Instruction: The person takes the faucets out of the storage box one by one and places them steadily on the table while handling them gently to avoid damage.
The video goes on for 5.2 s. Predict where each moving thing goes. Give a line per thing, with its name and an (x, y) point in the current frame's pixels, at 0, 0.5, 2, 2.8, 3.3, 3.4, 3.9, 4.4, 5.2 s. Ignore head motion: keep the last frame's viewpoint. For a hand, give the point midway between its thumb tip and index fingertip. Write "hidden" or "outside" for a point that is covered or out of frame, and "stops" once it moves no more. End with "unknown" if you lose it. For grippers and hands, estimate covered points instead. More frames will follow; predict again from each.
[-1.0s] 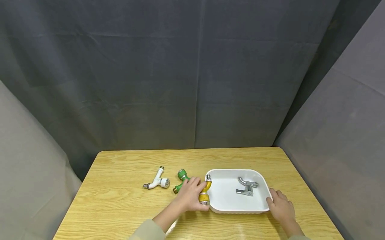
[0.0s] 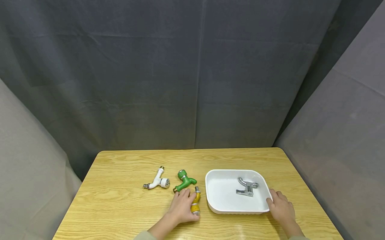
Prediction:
left hand: (202, 204) (201, 205) (209, 189) (242, 187) (248, 191) (248, 191) (255, 191) stops

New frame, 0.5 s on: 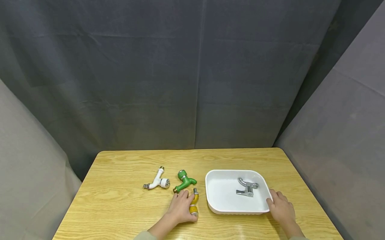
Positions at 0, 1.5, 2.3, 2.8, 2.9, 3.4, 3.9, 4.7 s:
left hand: (201, 205) (209, 190) (242, 187) (248, 191) (249, 191) (255, 191) stops

